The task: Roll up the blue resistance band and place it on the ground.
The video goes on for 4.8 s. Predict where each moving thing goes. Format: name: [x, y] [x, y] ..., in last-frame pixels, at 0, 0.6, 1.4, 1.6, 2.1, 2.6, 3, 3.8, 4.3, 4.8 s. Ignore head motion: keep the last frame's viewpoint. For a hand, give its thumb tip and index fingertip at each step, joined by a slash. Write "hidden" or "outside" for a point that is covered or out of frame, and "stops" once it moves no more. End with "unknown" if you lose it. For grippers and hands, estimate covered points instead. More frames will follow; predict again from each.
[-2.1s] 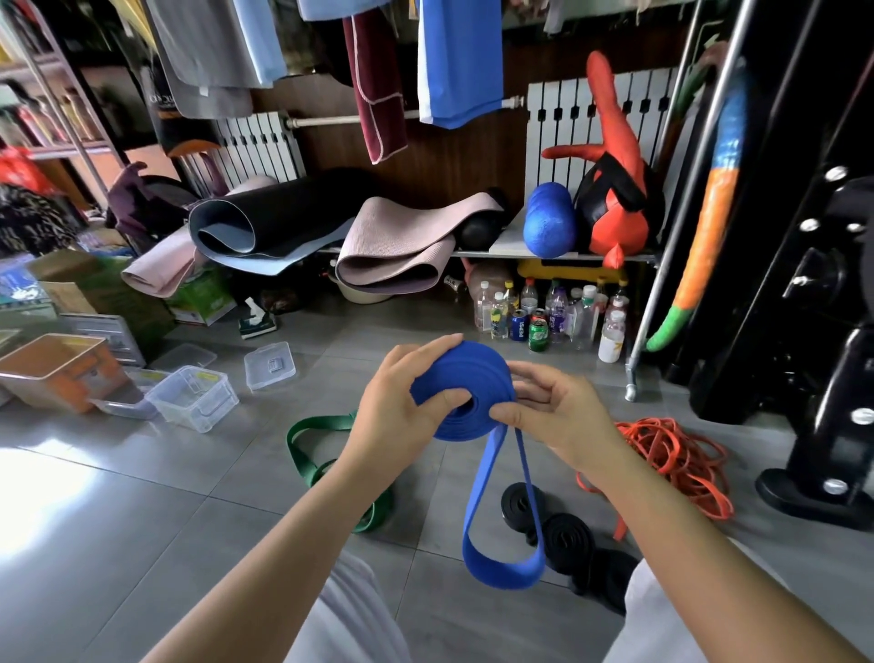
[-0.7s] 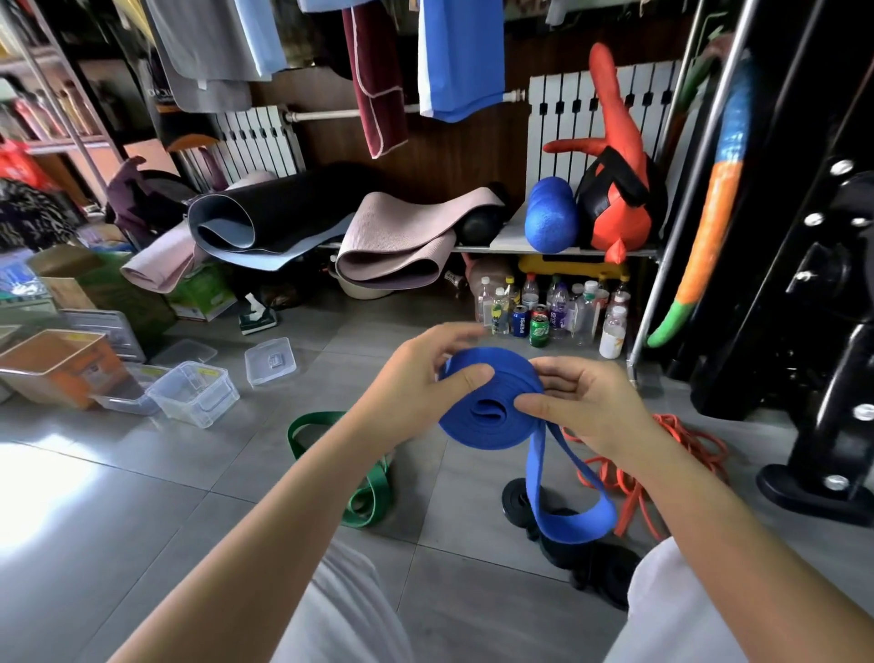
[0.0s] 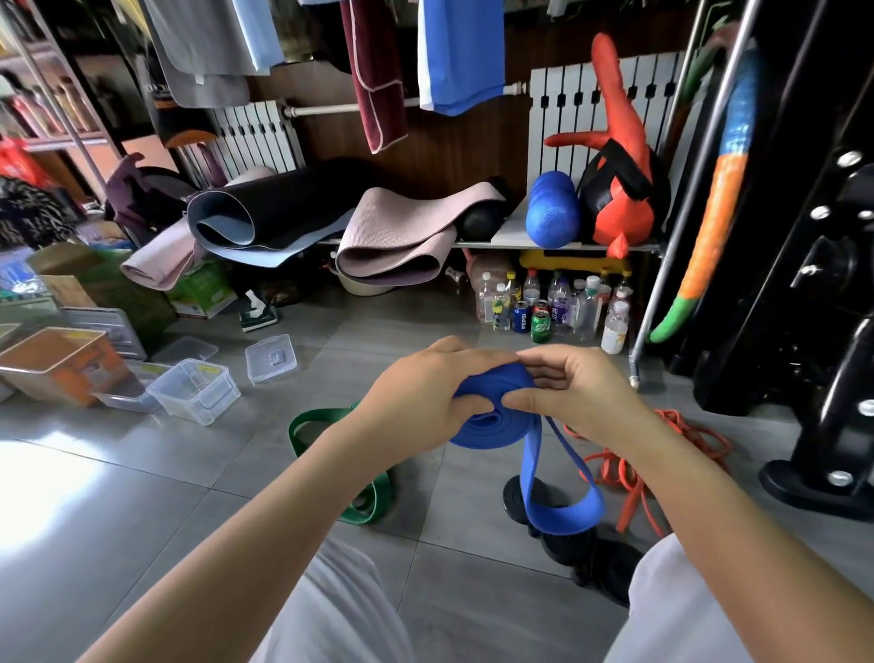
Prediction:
blue resistance band: [494, 410] [498, 392] [484, 410] [479, 408] [489, 422] [482, 418] [476, 397] [497, 323] [480, 425] [493, 474]
left hand: [488, 394]/[518, 342] [483, 391]/[465, 344] [475, 401]/[498, 344] [468, 402]/[483, 342] [476, 417]/[510, 354] [471, 411]/[482, 352] [465, 389]/[462, 332] [467, 314]/[459, 290] [467, 421]/[456, 407] [477, 469]/[470, 461]
right hand: [498, 404]/[502, 358] [535, 410]/[529, 369] [522, 413]/[515, 374] [518, 427]/[515, 383] [510, 420]/[511, 384] [527, 424]/[524, 380] [523, 411]/[526, 370] [524, 349]/[526, 312] [501, 432]/[499, 415] [509, 470]/[507, 459]

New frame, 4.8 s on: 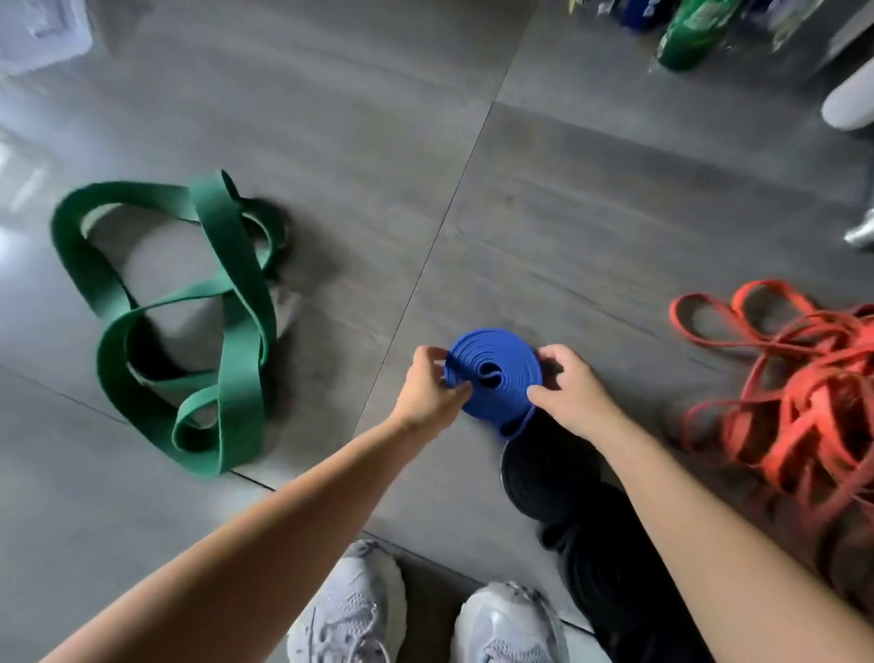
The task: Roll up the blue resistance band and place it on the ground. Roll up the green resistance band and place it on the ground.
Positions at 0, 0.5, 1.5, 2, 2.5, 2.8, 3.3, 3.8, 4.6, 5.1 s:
blue resistance band: [493, 375] [503, 377] [499, 638] hidden hidden hidden hidden hidden hidden hidden
green resistance band: [184, 317] [184, 317] [67, 373] hidden hidden hidden hidden hidden hidden hidden
left hand: [462, 386]/[450, 362] [456, 387]/[447, 346] [32, 448]/outside unknown
right hand: [529, 395]/[530, 364] [527, 385]/[542, 337] [228, 512]/[253, 361] unknown

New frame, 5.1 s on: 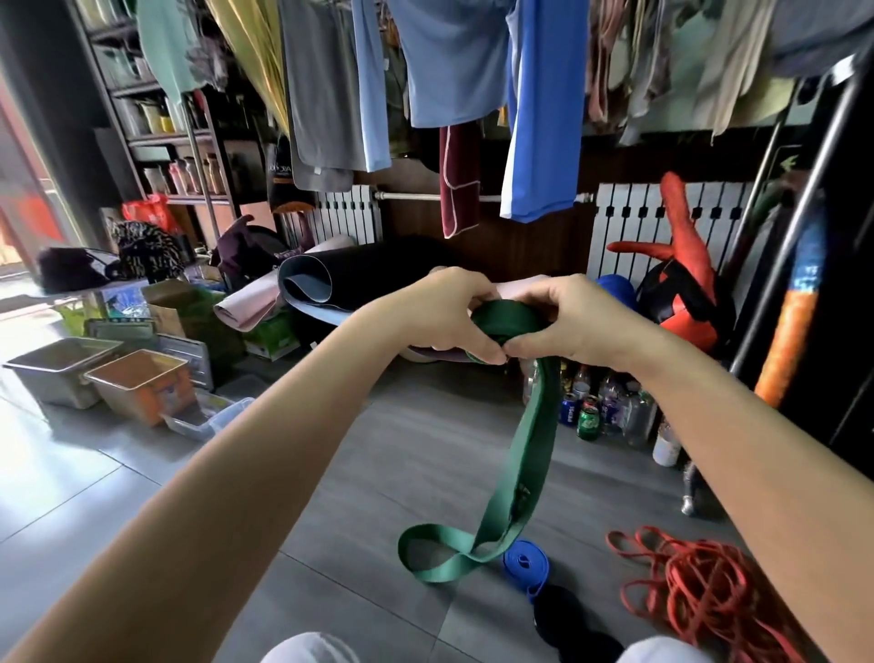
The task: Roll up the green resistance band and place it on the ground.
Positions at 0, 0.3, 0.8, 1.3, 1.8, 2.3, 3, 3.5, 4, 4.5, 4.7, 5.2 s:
green resistance band: [508, 325] [507, 284] [512, 330] [523, 457] [505, 501] [524, 527] [518, 501] [507, 531] [516, 483] [507, 506] [510, 457] [493, 288]
left hand: [501, 358]/[499, 315] [508, 299]/[509, 268] [504, 329]/[515, 312] [520, 466]/[518, 423] [501, 525]/[503, 493] [516, 547]/[516, 491] [506, 526]/[510, 486] [505, 549]/[506, 505] [510, 493]/[514, 464] [500, 517]/[506, 475] [501, 468]/[504, 429] [481, 281]/[487, 267]
right hand: [500, 353]/[488, 316] [514, 291]/[515, 255] [502, 373]/[508, 332] [520, 493]/[513, 443] [528, 535]/[518, 486] [523, 560]/[511, 511] [523, 551]/[519, 505] [510, 565]/[500, 519] [525, 523]/[523, 475] [514, 545]/[509, 481] [522, 514]/[520, 459] [505, 317]/[513, 289]

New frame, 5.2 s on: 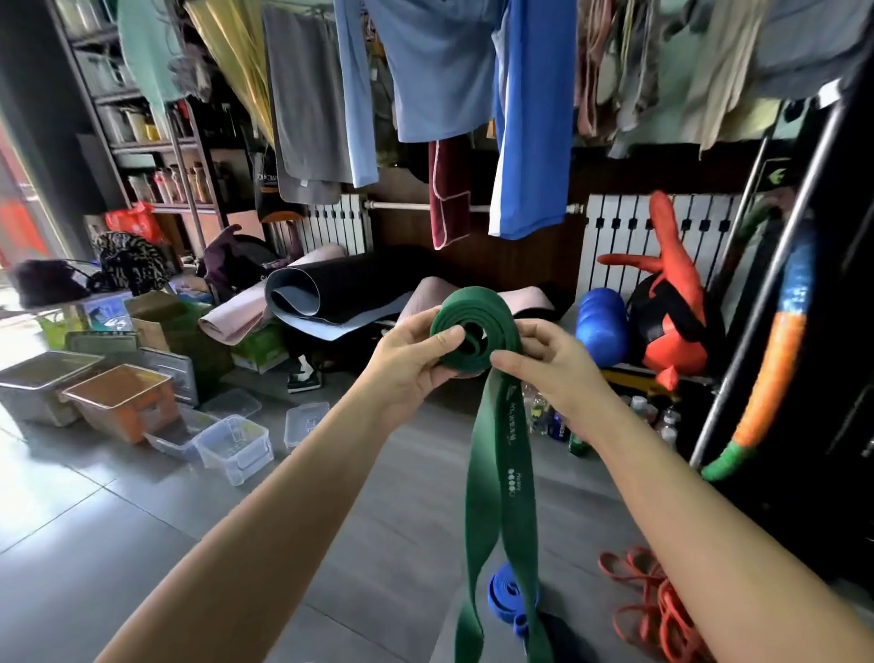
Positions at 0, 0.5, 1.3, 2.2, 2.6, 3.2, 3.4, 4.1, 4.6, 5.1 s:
green resistance band: [475, 332] [501, 366] [483, 450] [492, 493] [499, 476] [498, 516] [491, 491] [431, 429] [391, 424] [433, 476]
left hand: [462, 328]/[469, 309] [490, 372]/[498, 353] [473, 463]/[476, 417] [481, 513]/[491, 467] [495, 503]/[488, 452] [494, 531]/[509, 476] [485, 504]/[498, 452] [433, 440]/[438, 400] [392, 431]/[395, 395] [430, 485]/[439, 447]
right hand: [488, 362]/[496, 332] [512, 396]/[514, 363] [506, 495]/[504, 448] [512, 546]/[508, 477] [510, 516]/[514, 464] [506, 582]/[507, 512] [500, 571]/[528, 523] [591, 523]/[581, 516] [598, 524]/[585, 488] [578, 617]/[588, 595]

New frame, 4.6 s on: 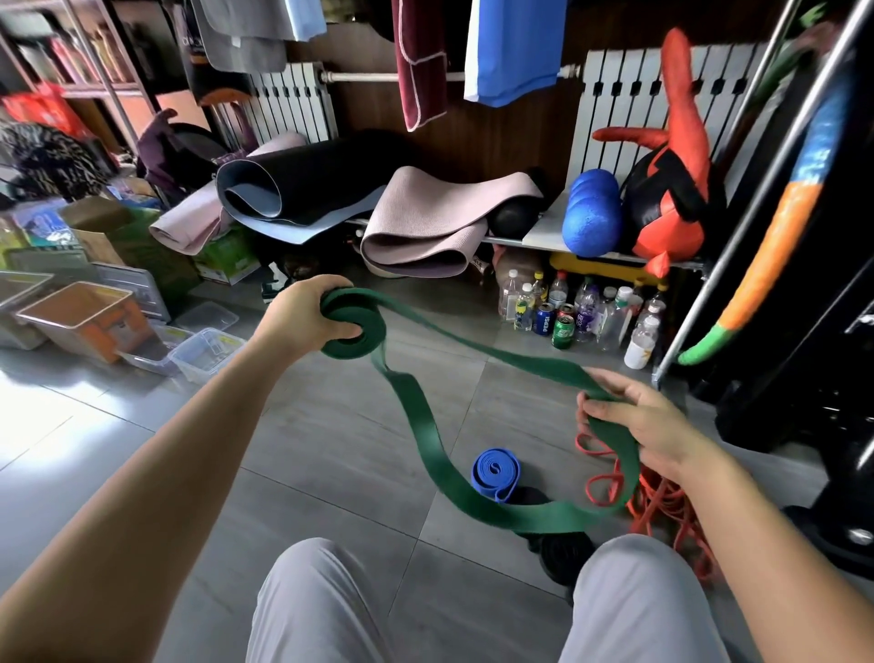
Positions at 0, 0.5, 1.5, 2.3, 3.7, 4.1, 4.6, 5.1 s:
green resistance band: [355, 325] [408, 377] [466, 412] [474, 422] [480, 442] [487, 405] [483, 423] [457, 418]
left hand: [358, 333]/[358, 294] [403, 386]/[411, 348] [461, 425]/[466, 378] [459, 432]/[467, 393] [472, 446]/[492, 393] [470, 419]/[465, 358] [477, 439]/[478, 345] [461, 424]/[462, 383]
right hand: [579, 415]/[567, 380] [555, 496]/[565, 476] [480, 458]/[483, 407] [489, 460]/[492, 412] [478, 462]/[487, 412] [505, 436]/[506, 376] [486, 450]/[488, 390] [517, 473]/[528, 430]

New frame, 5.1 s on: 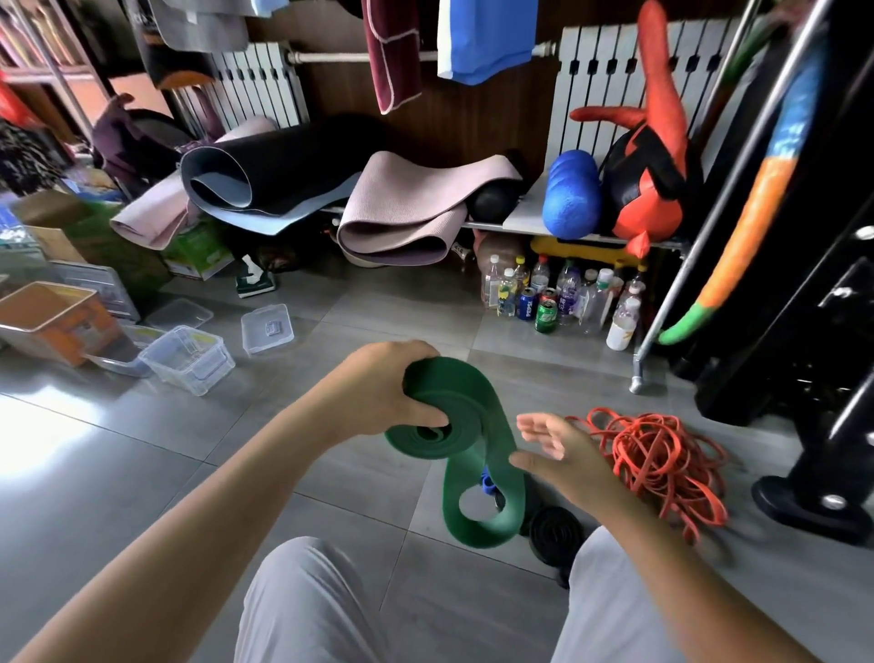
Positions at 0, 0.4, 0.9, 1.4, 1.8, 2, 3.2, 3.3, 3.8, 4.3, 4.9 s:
green resistance band: [440, 409] [404, 375] [377, 372] [346, 367] [360, 381] [400, 398] [455, 420] [453, 421] [457, 423] [450, 387] [453, 420]
left hand: [444, 416]/[444, 372] [406, 383]/[404, 341] [381, 376]/[378, 339] [348, 368]/[341, 339] [363, 385]/[361, 350] [402, 405]/[404, 366] [444, 431]/[442, 384] [443, 429]/[442, 387] [451, 433]/[470, 378] [436, 404]/[427, 347] [459, 434]/[456, 389]
right hand: [504, 461]/[514, 417] [509, 434]/[506, 453] [566, 442]/[569, 449] [566, 439]/[564, 436] [537, 504]/[546, 482] [512, 514]/[517, 477] [478, 448]/[475, 396] [474, 449]/[471, 400] [480, 452]/[474, 381] [493, 431]/[491, 373] [477, 436]/[470, 378]

